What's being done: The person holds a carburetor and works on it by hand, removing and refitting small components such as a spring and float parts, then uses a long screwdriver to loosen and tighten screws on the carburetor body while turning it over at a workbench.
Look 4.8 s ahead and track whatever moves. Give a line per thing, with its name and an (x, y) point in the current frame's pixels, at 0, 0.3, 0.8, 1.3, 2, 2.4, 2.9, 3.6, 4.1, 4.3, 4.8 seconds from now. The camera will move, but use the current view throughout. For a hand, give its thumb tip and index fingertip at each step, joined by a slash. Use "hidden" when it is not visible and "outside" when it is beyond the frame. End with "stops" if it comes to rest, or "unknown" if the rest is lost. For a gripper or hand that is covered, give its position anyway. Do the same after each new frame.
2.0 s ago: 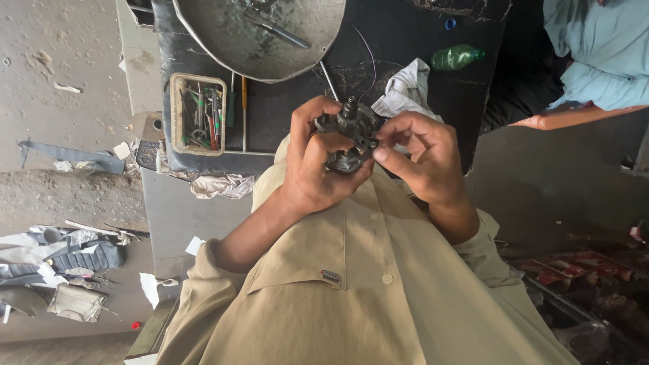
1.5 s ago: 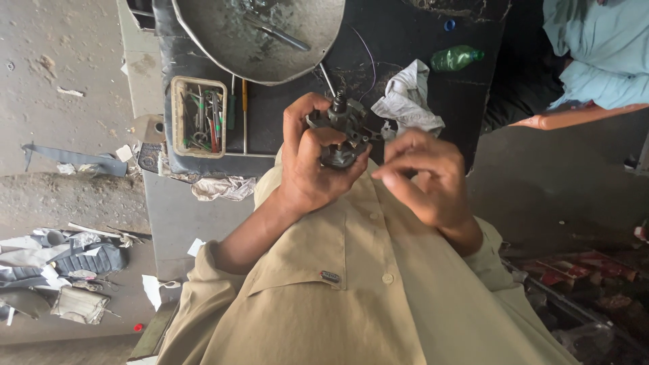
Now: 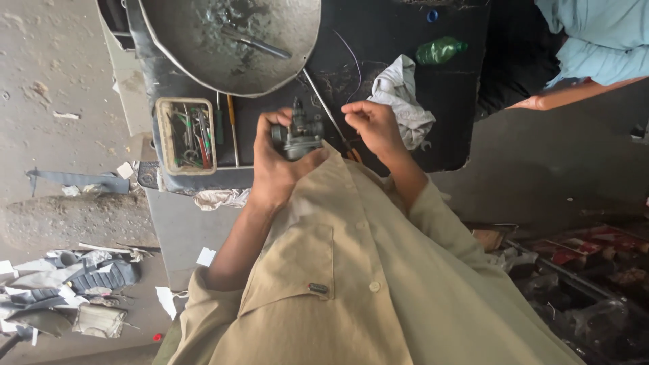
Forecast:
grey metal carburetor: (299, 135) (300, 132) (315, 98) (332, 74) (335, 80) (337, 82) (349, 100) (380, 156) (384, 166) (378, 160) (383, 169)
left hand: (323, 154)/(290, 123) (320, 151)/(292, 121) (331, 123)/(308, 78) (347, 110)/(316, 50) (350, 115)/(321, 58) (352, 121)/(324, 59) (360, 138)/(342, 77) (392, 191)/(382, 121) (400, 196)/(386, 143) (395, 182)/(382, 143) (388, 188)/(370, 153)
right hand: (347, 116)/(343, 110) (354, 73)/(354, 70) (343, 34)/(342, 30) (337, 34)/(340, 34) (340, 24)/(338, 22) (344, 35)/(347, 25) (369, 47)/(367, 42) (382, 120)/(365, 130) (387, 128)/(366, 143) (388, 139)/(375, 134) (400, 180)/(400, 169)

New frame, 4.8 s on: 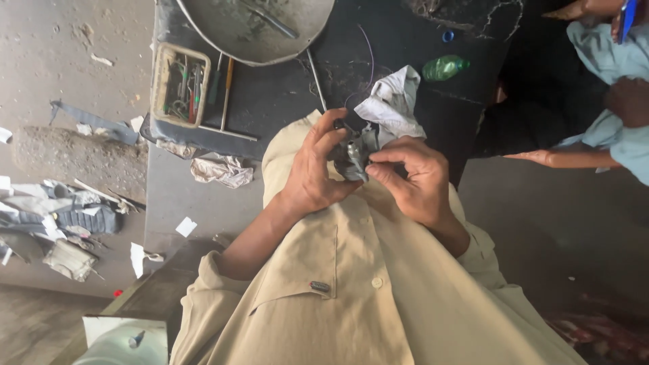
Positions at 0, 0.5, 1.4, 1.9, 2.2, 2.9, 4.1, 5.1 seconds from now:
grey metal carburetor: (355, 154) (367, 153) (366, 153) (367, 152) (365, 152) (359, 143) (348, 132) (337, 89)
long screwdriver with orange and black handle: (321, 96) (321, 96) (321, 96) (321, 96) (321, 96) (321, 96) (321, 96) (337, 93)
left hand: (360, 178)/(341, 130) (366, 173)/(347, 133) (370, 183)/(356, 123) (369, 183)/(359, 125) (366, 182)/(357, 138) (367, 180)/(372, 157) (371, 161)/(356, 147) (357, 122)/(332, 89)
right hand: (369, 169)/(371, 158) (379, 172)/(382, 163) (388, 161)/(388, 153) (385, 161)/(385, 155) (382, 161)/(383, 154) (382, 167)/(380, 157) (372, 157)/(362, 101) (357, 97)/(355, 77)

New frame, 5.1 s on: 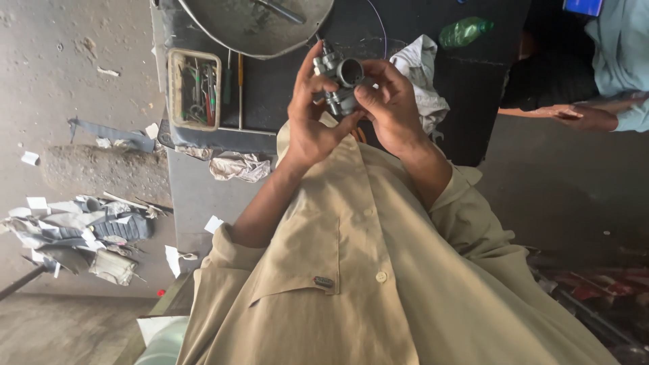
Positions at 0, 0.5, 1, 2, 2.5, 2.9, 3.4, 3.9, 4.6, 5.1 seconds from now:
grey metal carburetor: (340, 83) (306, 75) (302, 66) (286, 23) (289, 22) (289, 19) (280, 7) (279, 3) stops
long screwdriver with orange and black handle: (341, 79) (346, 76) (365, 84) (363, 142) (367, 143) (367, 142) (376, 145) (365, 146) stops
left hand: (362, 114)/(335, 84) (321, 103)/(296, 76) (315, 95)/(291, 60) (318, 52)/(284, 15) (318, 48)/(284, 15) (318, 48)/(280, 13) (312, 36)/(273, 6) (317, 39)/outside (315, 38)/outside (315, 36)/outside
right hand: (360, 89)/(356, 69) (351, 110)/(365, 104) (374, 147)/(376, 142) (414, 232)/(425, 213) (418, 233)/(431, 214) (419, 235)/(435, 217) (432, 244)/(446, 234) (406, 236)/(430, 224) (405, 239)/(427, 226) (409, 241)/(424, 224)

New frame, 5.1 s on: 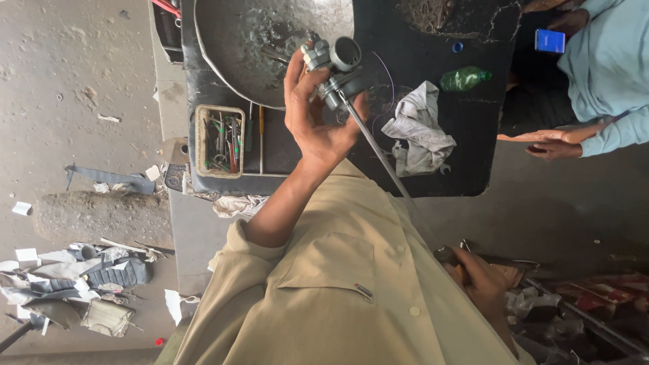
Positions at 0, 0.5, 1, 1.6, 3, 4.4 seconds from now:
grey metal carburetor: (334, 71) (334, 71) (336, 72) (337, 72) (337, 80) (341, 94)
long screwdriver with orange and black handle: (399, 182) (401, 185) (399, 185) (403, 186) (403, 189) (410, 193)
left hand: (364, 95)/(322, 66) (364, 94)/(325, 70) (367, 94)/(330, 71) (368, 95)/(331, 69) (366, 99)/(336, 79) (356, 111)/(348, 85)
right hand: (444, 265)/(456, 248) (441, 266)/(455, 252) (442, 269)/(446, 254) (446, 273)/(449, 266) (449, 269)/(448, 270) (450, 276)/(455, 256)

